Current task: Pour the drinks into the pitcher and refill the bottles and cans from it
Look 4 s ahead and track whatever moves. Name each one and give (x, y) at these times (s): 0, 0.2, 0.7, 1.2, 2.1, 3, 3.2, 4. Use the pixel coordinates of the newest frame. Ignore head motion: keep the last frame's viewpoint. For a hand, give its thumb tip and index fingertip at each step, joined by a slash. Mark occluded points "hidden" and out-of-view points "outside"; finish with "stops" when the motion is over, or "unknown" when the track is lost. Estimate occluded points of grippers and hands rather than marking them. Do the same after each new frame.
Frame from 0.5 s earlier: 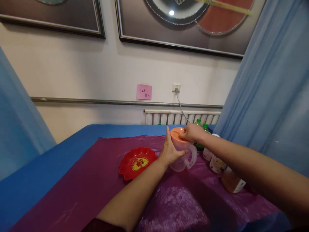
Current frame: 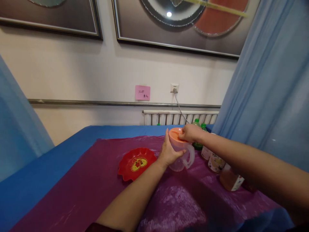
orange pitcher lid: (178, 135) (178, 135) (178, 135) (178, 135) (177, 134) (178, 133) (179, 134) (186, 133)
left hand: (185, 151)/(166, 128) (185, 151)/(166, 129) (187, 151)/(168, 132) (187, 151)/(169, 133) (186, 150)/(169, 133) (186, 150)/(171, 134) (186, 149)/(170, 133) (185, 137)/(185, 136)
right hand: (180, 136)/(186, 138) (178, 136)/(185, 137) (181, 136)/(185, 138) (180, 137)/(186, 139) (178, 134)/(184, 134) (180, 137)/(186, 139) (179, 131)/(186, 134) (195, 138)/(195, 148)

